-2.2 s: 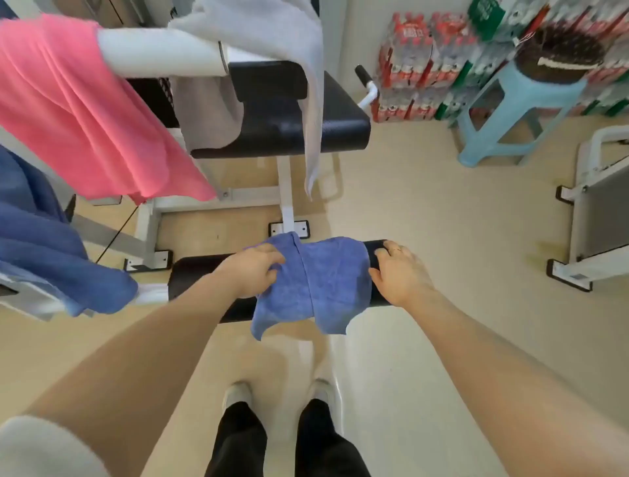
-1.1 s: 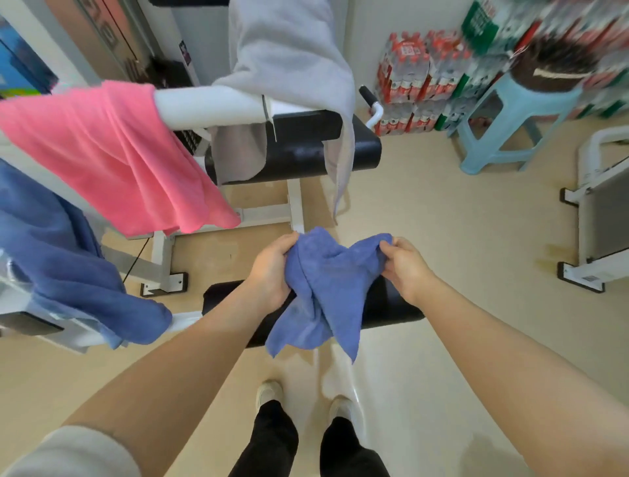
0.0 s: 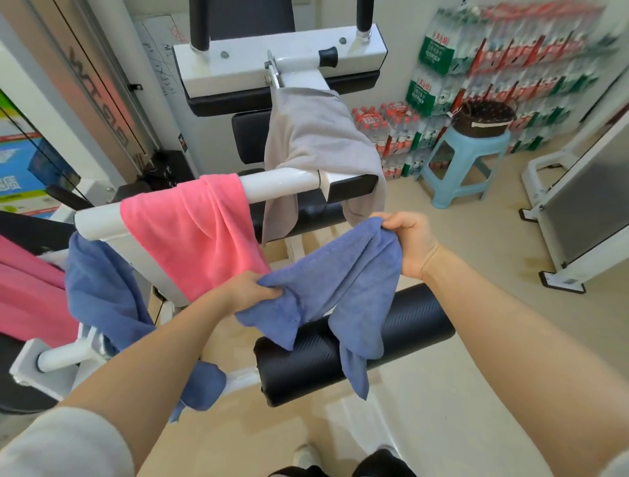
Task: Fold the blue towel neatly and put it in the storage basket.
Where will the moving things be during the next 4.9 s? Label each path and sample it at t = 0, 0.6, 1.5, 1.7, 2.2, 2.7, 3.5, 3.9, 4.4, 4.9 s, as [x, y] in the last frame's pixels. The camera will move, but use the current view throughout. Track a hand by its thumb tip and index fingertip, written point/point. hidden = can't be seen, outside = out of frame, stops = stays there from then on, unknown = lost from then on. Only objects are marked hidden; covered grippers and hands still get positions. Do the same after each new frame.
blue towel: [339, 285] [387, 281] [416, 272] [437, 295] [409, 257] [461, 295] [439, 306] [439, 298] [425, 282] [371, 271]
left hand: [283, 290]/[275, 295] [365, 228]/[361, 210] [395, 235]/[378, 213] [431, 239]/[416, 245] [358, 200]/[363, 204] [457, 223]/[465, 197] [418, 229]/[412, 216] [412, 225]/[425, 219] [387, 193]/[405, 191] [288, 211]/[302, 212]
right hand: [373, 225]/[367, 230] [383, 239]/[371, 212] [424, 226]/[428, 234] [411, 227]/[427, 237] [453, 222]/[474, 230] [429, 243]/[429, 245] [430, 256]/[415, 247] [416, 228]/[445, 241] [429, 235]/[417, 260] [442, 242]/[459, 248]

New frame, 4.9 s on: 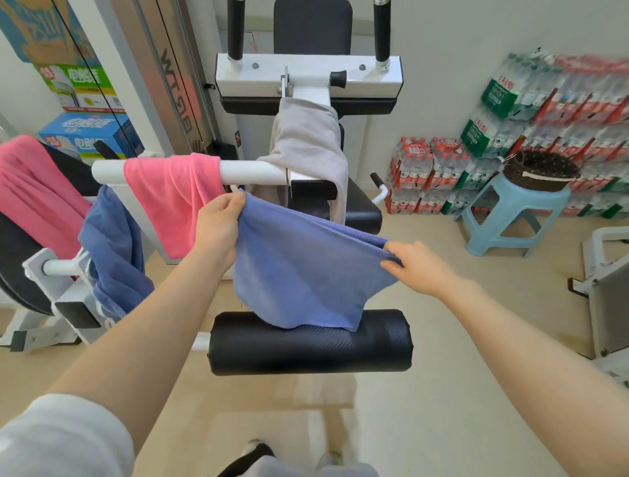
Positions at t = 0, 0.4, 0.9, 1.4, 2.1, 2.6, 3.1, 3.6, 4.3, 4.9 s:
blue towel: [303, 264] [311, 263] [299, 245] [309, 295] [320, 353] [319, 343] [318, 345] [321, 333] [322, 334] [330, 338]
left hand: [242, 193]/[252, 196] [227, 201]/[235, 200] [227, 186]/[236, 186] [244, 257]/[249, 262] [258, 326]/[261, 338] [280, 291]/[279, 299] [278, 299]/[279, 305] [273, 293]/[276, 298] [287, 304]/[295, 289] [282, 376]/[287, 317]
right hand: [385, 258]/[395, 266] [380, 252]/[388, 258] [391, 214]/[392, 214] [385, 314]/[394, 314] [389, 378]/[395, 381] [393, 356]/[393, 360] [390, 346]/[390, 346] [391, 323]/[388, 321] [365, 310]/[379, 297] [369, 338]/[387, 319]

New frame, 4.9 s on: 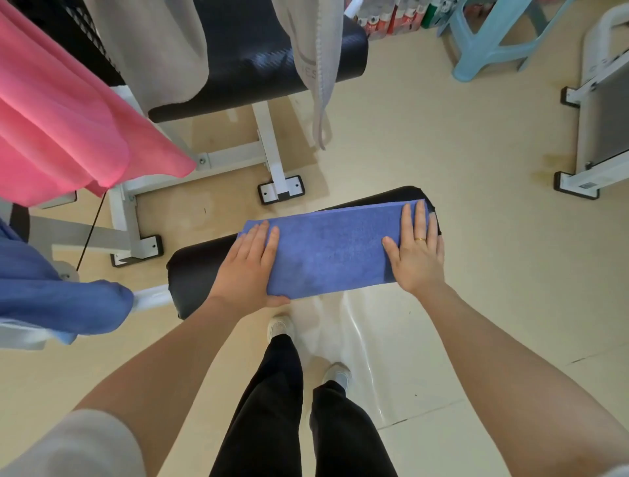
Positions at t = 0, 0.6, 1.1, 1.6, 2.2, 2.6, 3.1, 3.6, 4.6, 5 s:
blue towel: [334, 250] [339, 251] [310, 255] [282, 258] [279, 258] [278, 262] [307, 221] [530, 123] outside outside
left hand: [285, 309]/[269, 236] [338, 293]/[328, 227] [338, 281]/[326, 225] [251, 233]/[253, 248] [295, 284]/[277, 238] [268, 253]/[232, 226] [280, 183]/[290, 185] [475, 78]/[503, 101] outside outside
right hand: [385, 237]/[405, 205] [404, 244]/[405, 242] [321, 249]/[312, 227] [271, 273]/[252, 241] [273, 296]/[290, 215] [313, 246]/[335, 215] [337, 205]/[331, 205] [557, 109]/[524, 120] outside outside

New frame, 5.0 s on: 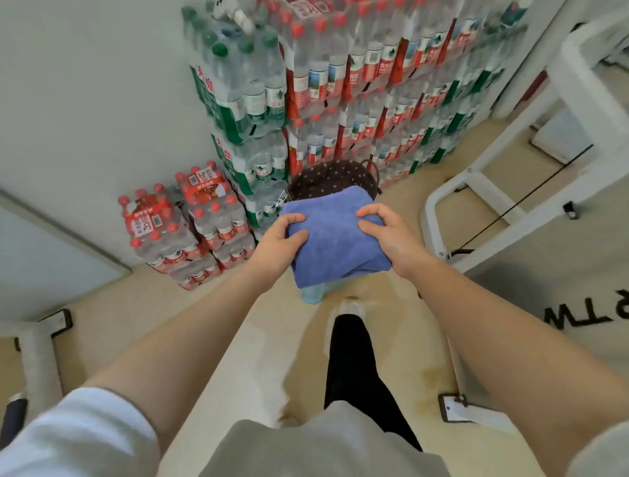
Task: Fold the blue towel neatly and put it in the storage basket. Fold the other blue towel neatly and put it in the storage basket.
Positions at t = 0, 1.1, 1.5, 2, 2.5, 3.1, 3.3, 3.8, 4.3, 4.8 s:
blue towel: [334, 236] [329, 196] [332, 174] hidden hidden hidden hidden hidden hidden hidden
left hand: [307, 229]/[308, 217] [324, 219]/[309, 201] [280, 210]/[276, 212] outside outside unknown
right hand: [357, 223]/[356, 217] [344, 205]/[341, 187] [298, 178]/[289, 176] [227, 363]/[223, 364] outside unknown

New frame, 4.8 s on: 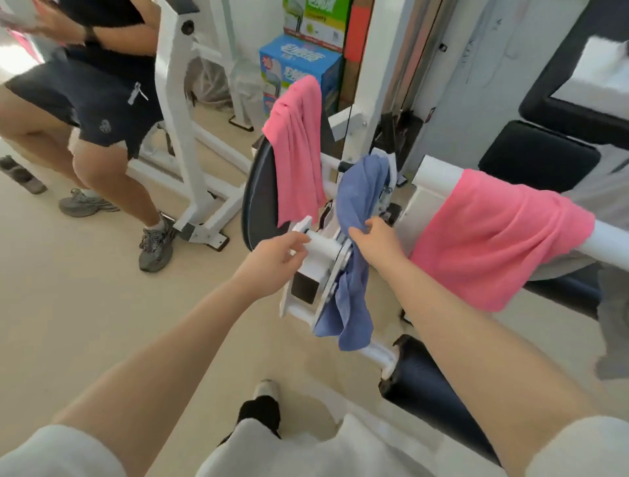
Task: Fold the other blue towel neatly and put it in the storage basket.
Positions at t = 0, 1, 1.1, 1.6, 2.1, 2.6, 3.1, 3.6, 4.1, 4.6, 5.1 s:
blue towel: [356, 241] [426, 376] [412, 387] [484, 418] outside outside outside outside outside outside outside
left hand: [302, 250]/[309, 238] [433, 321]/[448, 333] [459, 327]/[476, 346] [538, 374]/[559, 403] [591, 440]/outside [489, 382]/[482, 370] outside [530, 399]/[515, 409] outside outside outside
right hand: [352, 229]/[359, 232] [495, 335]/[475, 333] [496, 356]/[497, 353] [569, 440]/[554, 405] outside outside outside outside outside outside outside

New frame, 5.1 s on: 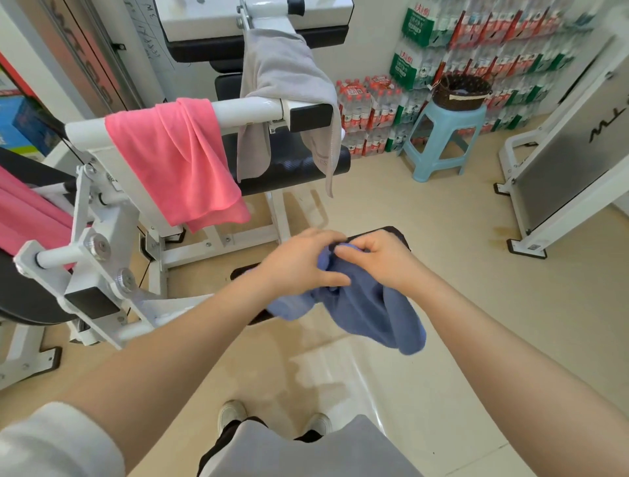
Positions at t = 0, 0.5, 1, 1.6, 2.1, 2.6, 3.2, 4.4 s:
blue towel: [359, 300] [316, 281] [340, 286] [316, 301] [337, 281] [317, 284] [340, 295] [311, 240]
left hand: [346, 275]/[343, 244] [295, 213]/[300, 227] [324, 248]/[342, 198] [342, 249]/[353, 223] [312, 227]/[320, 231] [330, 227]/[342, 228] [343, 238]/[351, 241] [232, 184]/[244, 193]
right hand: [337, 250]/[362, 269] [367, 244]/[374, 270] [339, 238]/[328, 218] [332, 258]/[318, 258] [357, 236]/[349, 225] [329, 235]/[336, 243] [333, 225]/[354, 247] [393, 216]/[394, 217]

